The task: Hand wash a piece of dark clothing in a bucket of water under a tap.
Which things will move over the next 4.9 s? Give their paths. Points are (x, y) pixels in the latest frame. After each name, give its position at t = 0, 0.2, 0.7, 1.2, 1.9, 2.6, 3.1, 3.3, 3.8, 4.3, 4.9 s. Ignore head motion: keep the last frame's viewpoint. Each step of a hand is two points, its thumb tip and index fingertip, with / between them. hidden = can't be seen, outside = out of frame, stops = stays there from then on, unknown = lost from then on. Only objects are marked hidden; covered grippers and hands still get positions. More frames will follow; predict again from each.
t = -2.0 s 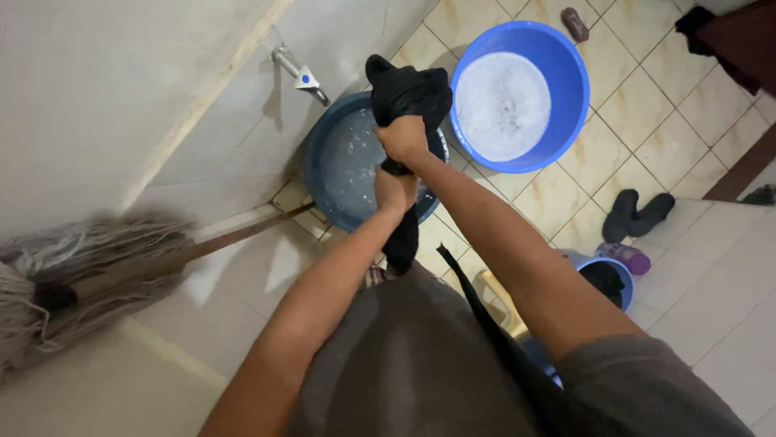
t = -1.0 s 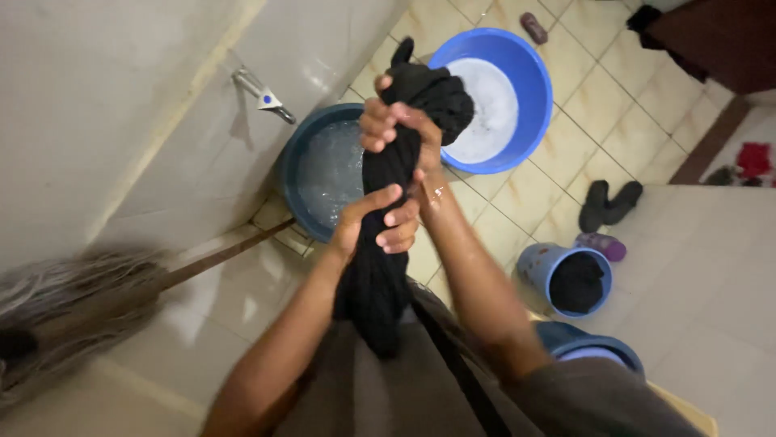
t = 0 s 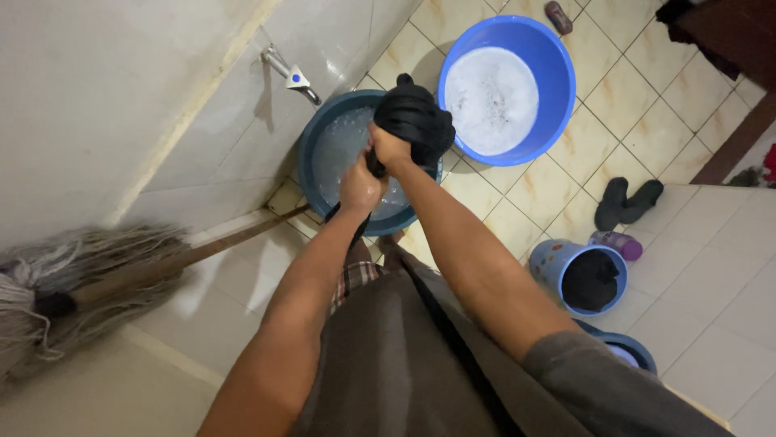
black shorts: (390, 148) (394, 150) (397, 202) (420, 178) (400, 176) (402, 175) (393, 177) (415, 161) (357, 216) (362, 198) (419, 194)
left hand: (387, 172)/(372, 150) (393, 174)/(375, 155) (368, 158)/(421, 180) (397, 148)/(439, 144) (431, 188)/(433, 182) (397, 166)/(418, 169) (376, 189)/(465, 159) (366, 200)/(432, 167) (383, 189)/(377, 188) (389, 192)/(368, 173) (368, 188)/(441, 187)
right hand: (368, 123)/(369, 142) (373, 125)/(374, 141) (388, 140)/(386, 146) (471, 178)/(437, 173) (383, 119)/(392, 94) (389, 152)/(401, 110) (487, 147)/(394, 4) (442, 148)/outside (338, 165)/(335, 141) (337, 164)/(350, 130) (452, 162)/outside

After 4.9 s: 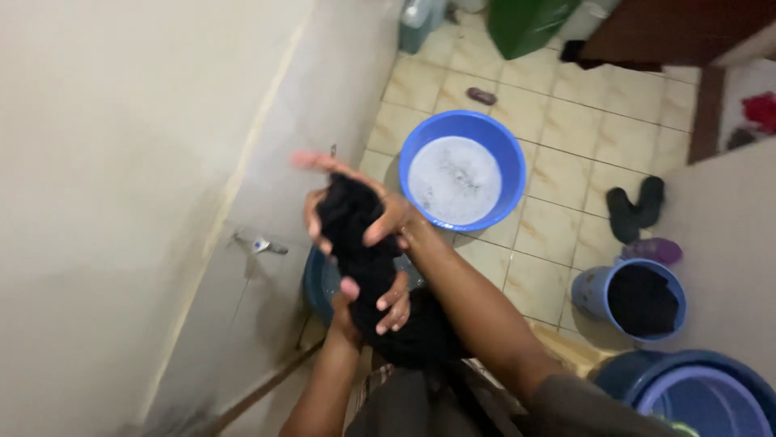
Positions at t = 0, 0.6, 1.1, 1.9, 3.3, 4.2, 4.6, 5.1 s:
black shorts: (373, 273) (354, 277) (356, 280) (347, 260) (387, 190) (370, 237) (408, 233) (414, 221)
left hand: (340, 285)/(399, 260) (374, 271)/(356, 266) (364, 255)/(365, 263) (369, 249)/(365, 243) (319, 294)/(404, 254) (382, 234)/(378, 230) (384, 191)/(439, 200) (428, 250)/(432, 238)
right hand: (375, 242)/(294, 159) (332, 238)/(334, 232) (372, 218)/(363, 205) (300, 217)/(308, 203) (370, 199)/(325, 185) (335, 207)/(346, 193) (442, 181)/(407, 200) (389, 192)/(397, 206)

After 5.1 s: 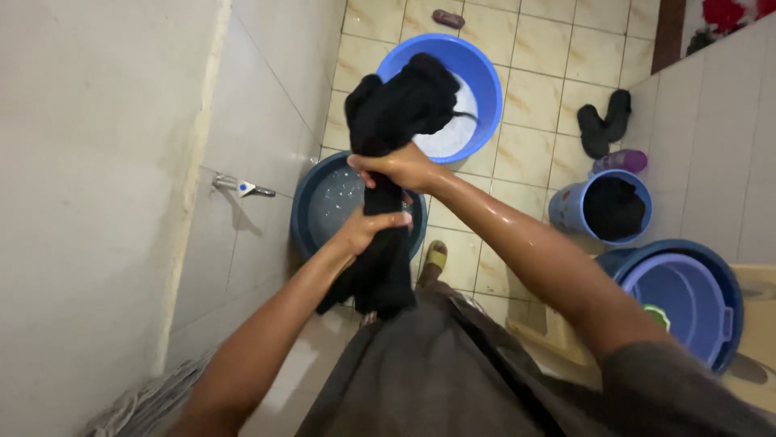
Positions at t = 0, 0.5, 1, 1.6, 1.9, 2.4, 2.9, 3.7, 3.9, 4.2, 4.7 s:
black shorts: (386, 188) (367, 195) (402, 136) (520, 87) (580, 95) (673, 87) (667, 100) outside outside outside outside
left hand: (404, 218)/(409, 203) (388, 204)/(368, 199) (341, 152)/(373, 138) (476, 108)/(454, 52) (482, 66)/(488, 9) (627, 38)/outside outside unknown
right hand: (352, 158)/(364, 173) (342, 187)/(354, 186) (387, 135)/(391, 122) (477, 124)/(514, 68) (628, 59)/(630, 41) (654, 67)/outside outside outside outside outside outside

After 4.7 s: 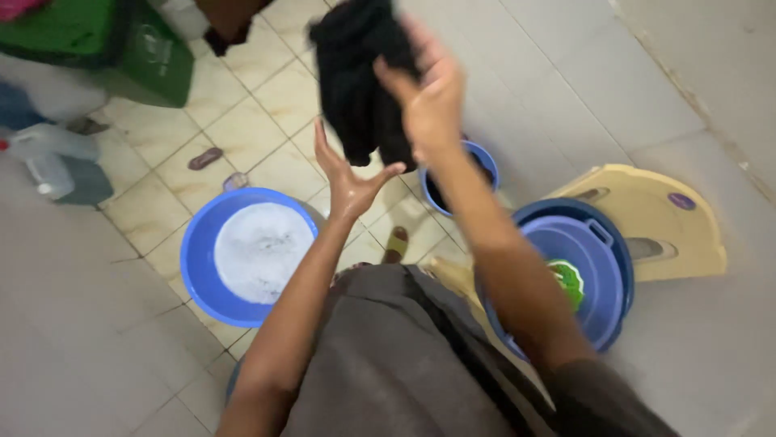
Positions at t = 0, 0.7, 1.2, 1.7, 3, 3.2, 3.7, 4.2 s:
black shorts: (361, 83) (433, 159) (469, 199) (535, 192) (552, 129) stops
left hand: (401, 167)/(321, 120) (393, 173)/(394, 145) (447, 198)/(451, 156) (503, 213)/(496, 185) (466, 212)/(464, 200) (430, 218)/(429, 210) (446, 162)/(445, 160) (451, 155)/(452, 145)
right hand: (375, 68)/(393, 22) (455, 200)/(498, 172) (471, 218)/(467, 197) (542, 209)/(531, 207) (497, 246)/(499, 245) (482, 245)/(479, 246) (512, 182)/(510, 180) (491, 179)/(489, 181)

